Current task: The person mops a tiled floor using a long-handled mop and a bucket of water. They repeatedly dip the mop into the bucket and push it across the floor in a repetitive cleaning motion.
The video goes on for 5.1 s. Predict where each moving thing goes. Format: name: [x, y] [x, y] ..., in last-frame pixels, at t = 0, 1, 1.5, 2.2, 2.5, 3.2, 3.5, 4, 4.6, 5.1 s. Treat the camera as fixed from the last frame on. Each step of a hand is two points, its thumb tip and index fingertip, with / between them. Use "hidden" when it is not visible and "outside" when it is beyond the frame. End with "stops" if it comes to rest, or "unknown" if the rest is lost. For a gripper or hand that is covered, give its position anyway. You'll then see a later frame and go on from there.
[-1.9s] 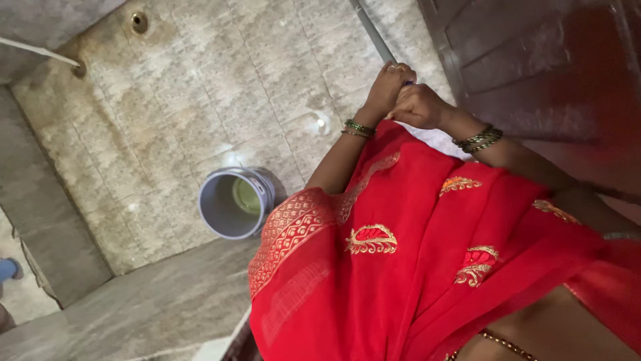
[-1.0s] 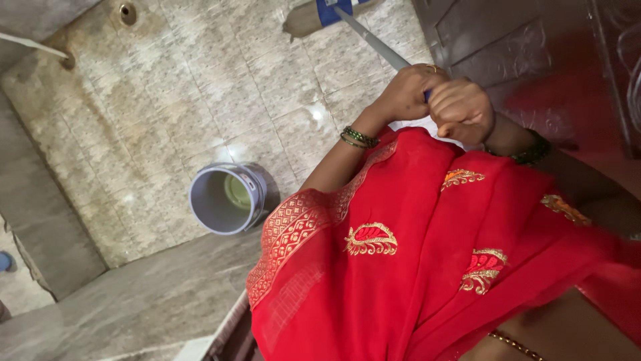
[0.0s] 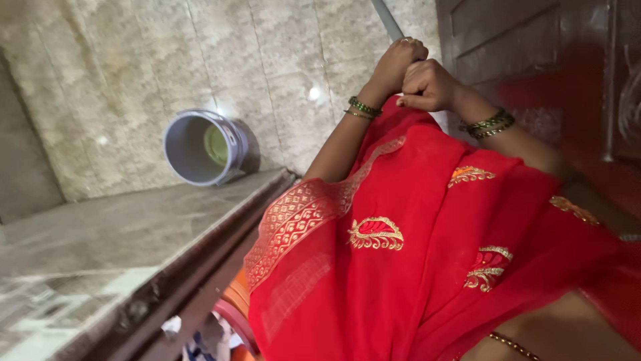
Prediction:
long-handled grey and blue mop: [386, 17] outside [317, 6] [333, 91] [297, 43] [271, 22] [310, 60] [314, 80] outside outside
left hand: [423, 71]/[417, 64] [373, 31]/[370, 20] [362, 51]/[358, 44] [417, 117]/[413, 103] [377, 63]/[369, 51] [323, 50]/[320, 47] [375, 78]/[366, 75] [392, 107]/[384, 108] [293, 19]/[287, 10] [340, 15]/[334, 10]
right hand: [399, 104]/[424, 96] [348, 64]/[370, 48] [341, 90]/[359, 77] [413, 184]/[434, 161] [360, 115]/[379, 93] [318, 97]/[329, 80] [371, 127]/[388, 105] [398, 161]/[410, 139] [291, 49]/[300, 27] [349, 49]/[357, 24]

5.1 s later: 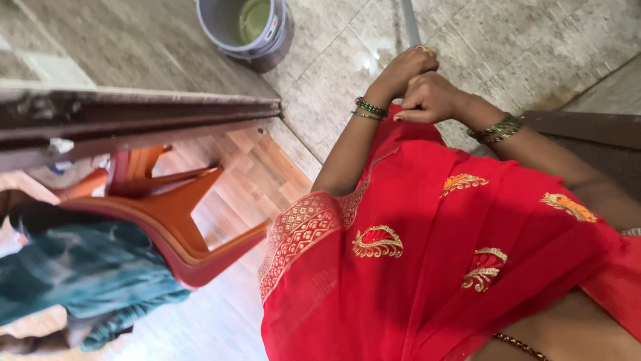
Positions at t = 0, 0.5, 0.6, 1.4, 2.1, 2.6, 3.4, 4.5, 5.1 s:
long-handled grey and blue mop: [410, 19] [405, 53] [404, 37] outside outside outside outside outside outside
left hand: [427, 82]/[429, 73] [443, 131]/[441, 123] [443, 119]/[440, 110] outside [488, 66]/[484, 58] [446, 14]/[446, 11] outside outside outside
right hand: [399, 117]/[423, 111] [420, 183]/[439, 174] [421, 168]/[442, 156] [374, 20]/[393, 16] [482, 114]/[516, 83] [441, 53]/[468, 27] outside outside outside

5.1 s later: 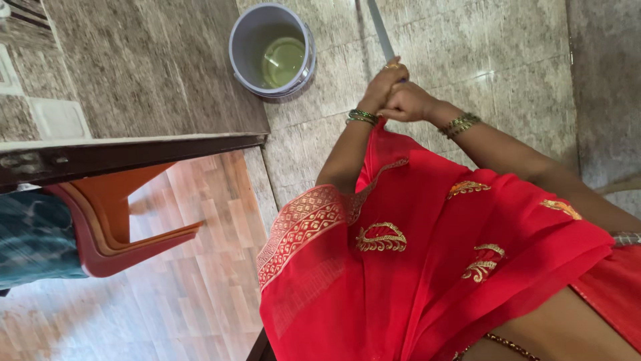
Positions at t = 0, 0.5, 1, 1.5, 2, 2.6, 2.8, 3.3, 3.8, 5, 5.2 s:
long-handled grey and blue mop: [380, 27] [435, 105] [455, 157] [406, 12] [392, 2] [428, 124] [430, 150] [392, 65] outside [395, 151] [396, 94]
left hand: [403, 78]/[404, 81] [473, 150]/[469, 142] [487, 200]/[501, 186] [426, 64]/[434, 52] [416, 71]/[417, 70] [467, 172]/[465, 165] [471, 193]/[472, 180] [429, 128]/[430, 118] [377, 31]/[380, 42] [418, 215]/[423, 207] [420, 157]/[424, 149]
right hand: [382, 116]/[400, 115] [457, 175]/[479, 180] [514, 272]/[518, 254] [412, 85]/[430, 87] [395, 100]/[413, 101] [453, 217]/[476, 214] [467, 248]/[483, 242] [417, 162]/[430, 160] [351, 75]/[372, 77] [405, 255]/[416, 251] [400, 183]/[412, 182]

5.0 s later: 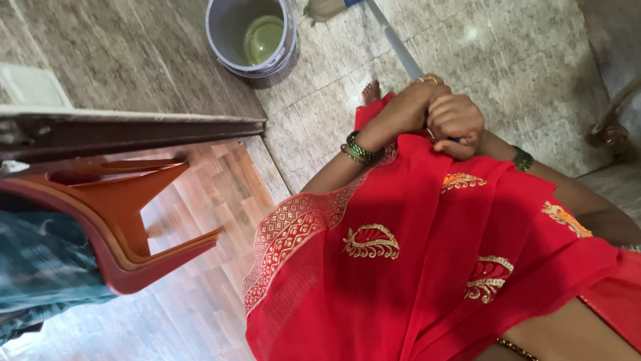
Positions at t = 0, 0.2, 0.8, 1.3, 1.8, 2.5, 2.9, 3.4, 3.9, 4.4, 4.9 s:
long-handled grey and blue mop: [395, 40] outside outside outside [463, 35] outside outside outside [512, 8] outside outside
left hand: [437, 120]/[440, 107] [423, 61]/[426, 49] outside [477, 36]/[483, 22] [502, 106]/[516, 92] outside outside [541, 40]/[546, 29] [528, 94]/[534, 85] outside outside
right hand: [433, 145]/[444, 140] [408, 76]/[421, 75] outside [462, 31]/[476, 46] [509, 124]/[514, 128] outside outside [525, 54]/[535, 66] [543, 111]/[561, 113] outside outside

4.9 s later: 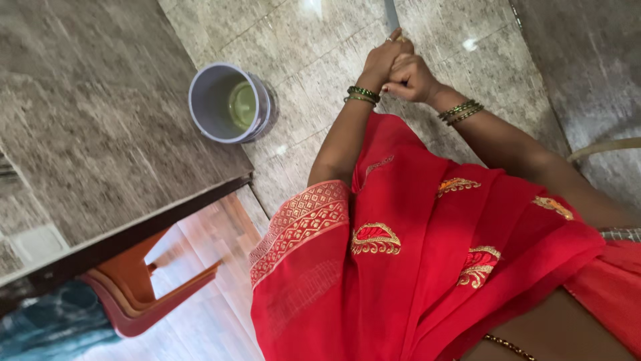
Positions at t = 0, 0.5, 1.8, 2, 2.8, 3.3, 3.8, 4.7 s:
long-handled grey and blue mop: [392, 14] [422, 104] [366, 28] [374, 44] [399, 162] [357, 71] [336, 50] [376, 179]
left hand: [408, 52]/[408, 51] [450, 139]/[444, 135] [395, 64]/[395, 66] [405, 85]/[405, 84] [452, 192]/[453, 184] [409, 90]/[402, 89] [368, 74]/[368, 73] [436, 196]/[433, 192]
right hand: [386, 88]/[402, 89] [444, 196]/[460, 182] [386, 101]/[405, 96] [397, 123]/[414, 117] [447, 268]/[462, 246] [388, 136]/[406, 126] [349, 118]/[369, 113] [436, 269]/[454, 257]

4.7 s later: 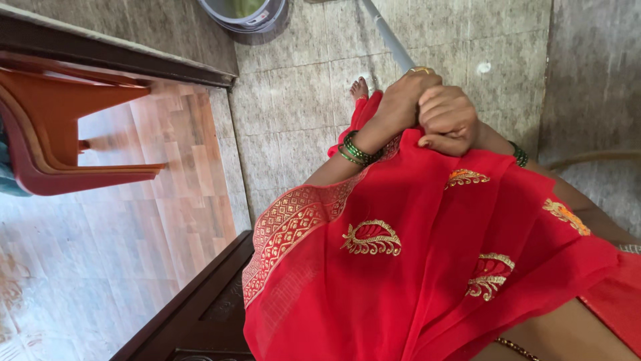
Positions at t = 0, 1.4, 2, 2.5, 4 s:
long-handled grey and blue mop: [389, 36] outside [339, 69] outside [355, 65]
left hand: [434, 99]/[432, 94] [373, 25]/[373, 16] [377, 122]/[379, 114] [352, 26]/[357, 5] [393, 131]/[392, 120]
right hand: [417, 141]/[438, 138] [343, 54]/[367, 55] [343, 155]/[372, 157] [314, 39]/[333, 46] [356, 141]/[374, 153]

